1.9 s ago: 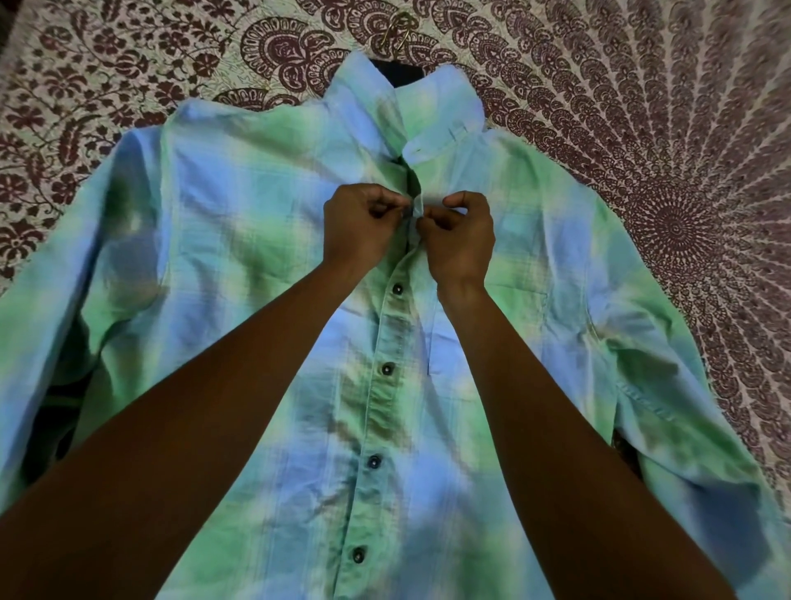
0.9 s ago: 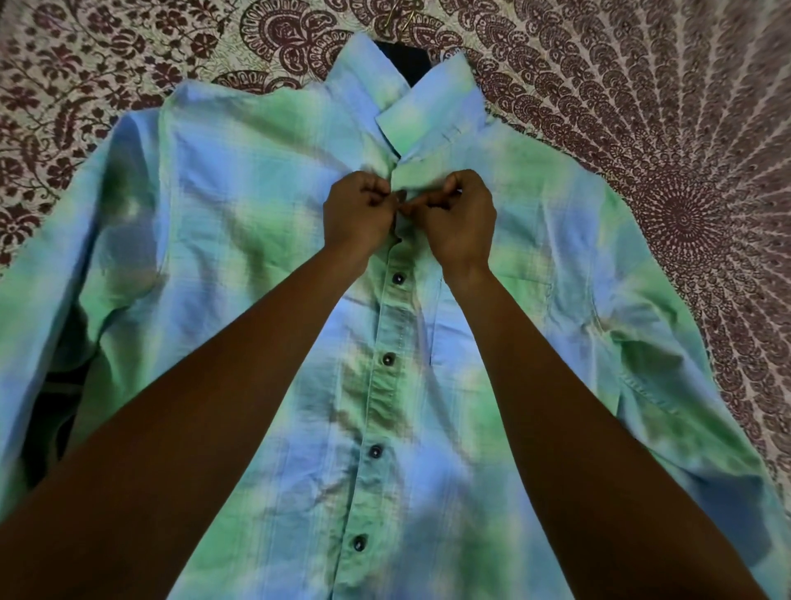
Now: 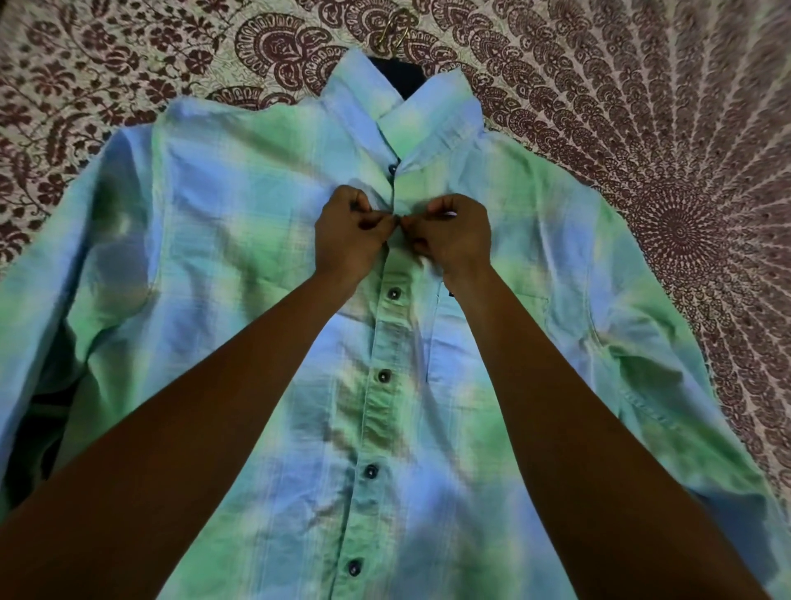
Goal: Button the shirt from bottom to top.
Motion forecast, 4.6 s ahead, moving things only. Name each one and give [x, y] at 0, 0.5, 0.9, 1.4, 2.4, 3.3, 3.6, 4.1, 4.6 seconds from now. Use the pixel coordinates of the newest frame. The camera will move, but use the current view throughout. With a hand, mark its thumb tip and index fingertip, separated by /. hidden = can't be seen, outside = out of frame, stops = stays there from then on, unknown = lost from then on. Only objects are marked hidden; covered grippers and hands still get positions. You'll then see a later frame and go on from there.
left hand: [391, 217]/[367, 211] [402, 219]/[368, 212] [382, 219]/[384, 208] [375, 168]/[376, 169] [402, 152]/[407, 150] [399, 153]/[409, 139] [399, 151]/[410, 140] [407, 158]/[413, 147] [388, 157]/[386, 134]
right hand: [403, 224]/[429, 219] [405, 218]/[416, 219] [402, 220]/[414, 219] [426, 181]/[422, 179] [431, 177]/[430, 164] [412, 168]/[425, 168] [417, 166]/[424, 170] [416, 168]/[426, 167] [416, 181]/[423, 174]

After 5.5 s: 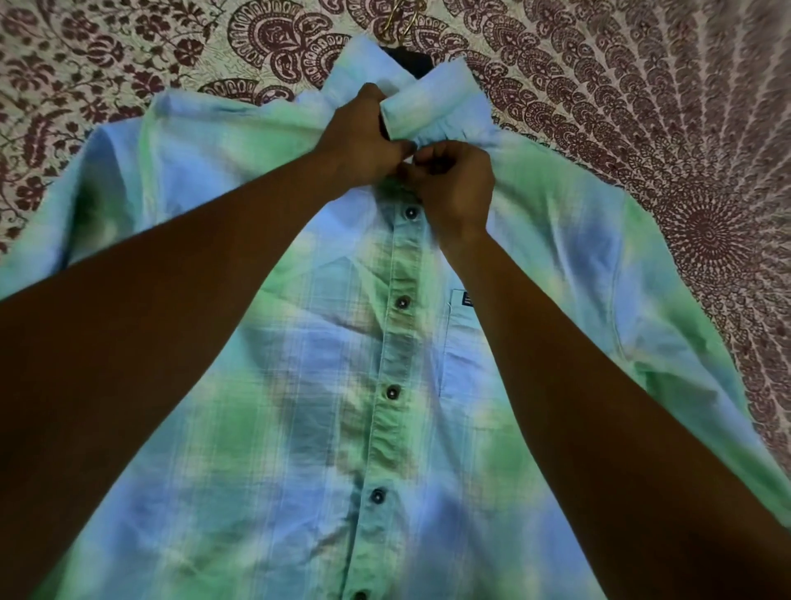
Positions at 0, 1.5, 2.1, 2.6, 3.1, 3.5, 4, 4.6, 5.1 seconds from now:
left hand: [416, 143]/[393, 104] [418, 156]/[432, 136] [438, 144]/[434, 130] [435, 139]/[423, 132] [434, 132]/[419, 126] [428, 135]/[422, 132] [420, 135]/[432, 144] [397, 117]/[393, 47] [366, 33]/[349, 20]
right hand: [395, 169]/[413, 166] [420, 165]/[434, 172] [439, 165]/[436, 160] [442, 157]/[437, 152] [452, 151]/[447, 140] [442, 145]/[437, 141] [438, 161]/[441, 135] [410, 185]/[445, 144] [487, 101]/[490, 113]

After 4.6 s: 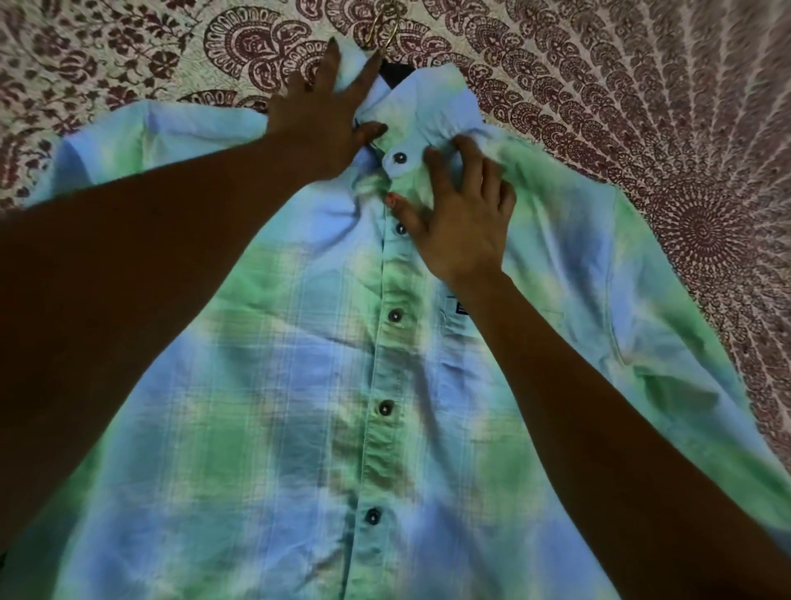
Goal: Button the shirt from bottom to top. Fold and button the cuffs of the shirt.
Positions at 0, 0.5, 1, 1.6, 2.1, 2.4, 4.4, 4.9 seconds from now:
green and blue plaid shirt: [381, 407] [382, 398] [380, 397] [381, 393] [368, 426] [368, 426] [405, 409] [352, 388]
left hand: [380, 124]/[373, 53] [344, 39]/[327, 27] [368, 144]/[366, 83] [356, 221]/[348, 169] [525, 463]/[524, 390] [640, 556]/[631, 500] unknown
right hand: [395, 193]/[430, 149] [471, 104]/[475, 116] [407, 178]/[428, 119] [384, 234]/[410, 181] [578, 463]/[609, 386] outside outside [770, 422]/[769, 399]

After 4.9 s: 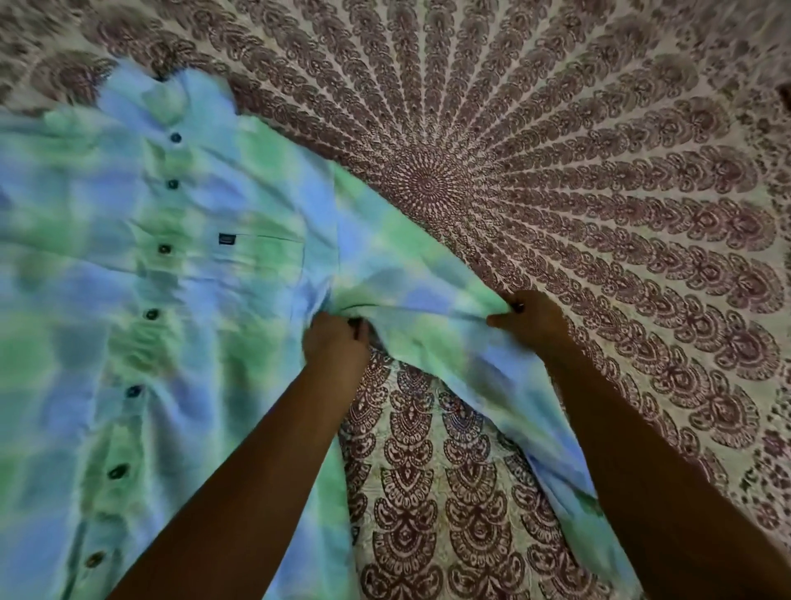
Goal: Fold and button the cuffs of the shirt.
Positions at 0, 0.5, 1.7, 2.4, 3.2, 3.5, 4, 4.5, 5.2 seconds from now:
green and blue plaid shirt: [167, 328] [170, 331] [263, 345] [278, 345] [284, 347] [270, 338] [275, 349] [319, 386] [297, 356]
left hand: [337, 305]/[347, 324] [341, 297]/[334, 311] [471, 419]/[461, 424] [576, 520]/[546, 509] [547, 522]/[528, 530] [451, 398]/[398, 391] [470, 453]/[441, 416] [616, 516]/[598, 493] [558, 468]/[564, 440]
right hand: [488, 322]/[499, 309] [465, 285]/[476, 280] [634, 531]/[641, 514] [624, 559]/[617, 532] [630, 532]/[638, 540] [636, 537]/[640, 546] [650, 582]/[672, 581] [658, 592]/[701, 576] [574, 485]/[581, 467]

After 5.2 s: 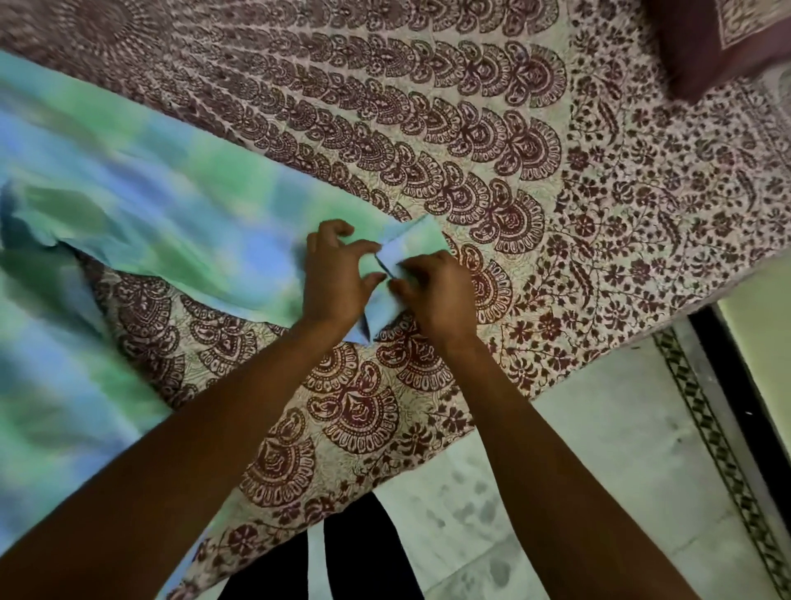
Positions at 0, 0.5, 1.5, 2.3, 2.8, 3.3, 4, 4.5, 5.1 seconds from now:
left hand: [378, 270]/[376, 242] [382, 266]/[371, 236] [418, 273]/[404, 263] [428, 269]/[412, 270] [437, 270]/[415, 273] [426, 275]/[419, 270] [423, 278]/[427, 269] [420, 271]/[435, 268] [409, 246]/[389, 236]
right hand: [397, 278]/[404, 260] [416, 260]/[414, 275] [417, 285]/[423, 282] [421, 280]/[421, 275] [428, 286]/[428, 276] [425, 285]/[443, 270] [436, 286]/[454, 282] [442, 287]/[440, 285] [408, 309]/[421, 299]

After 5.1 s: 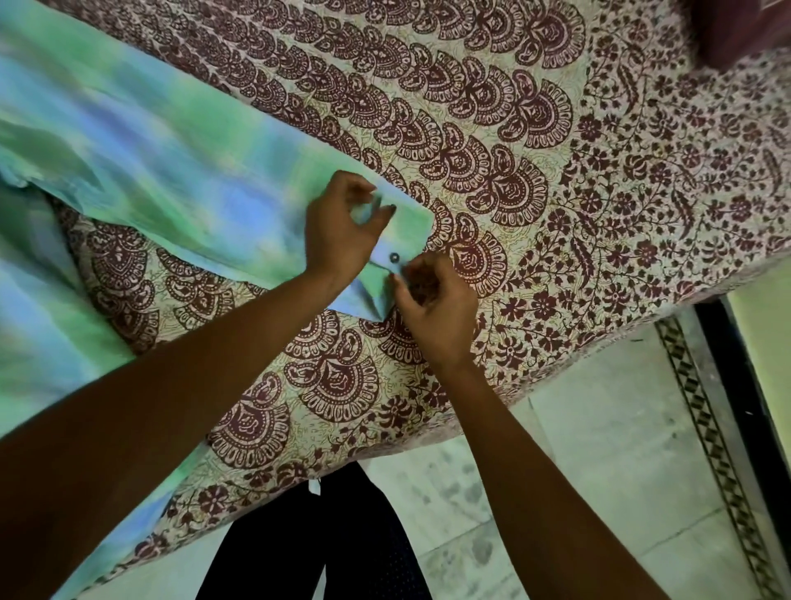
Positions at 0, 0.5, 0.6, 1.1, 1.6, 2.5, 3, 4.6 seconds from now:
green and blue plaid shirt: [37, 233] [36, 234] [33, 234] [43, 237] outside outside outside outside
left hand: [398, 209]/[377, 198] [384, 251]/[359, 245] [394, 250]/[372, 231] [343, 249]/[313, 206] [284, 230]/[259, 190] outside outside unknown
right hand: [393, 276]/[408, 267] [406, 259]/[404, 257] [405, 226]/[406, 242] [395, 260]/[444, 213] [336, 272]/[376, 224] outside outside outside

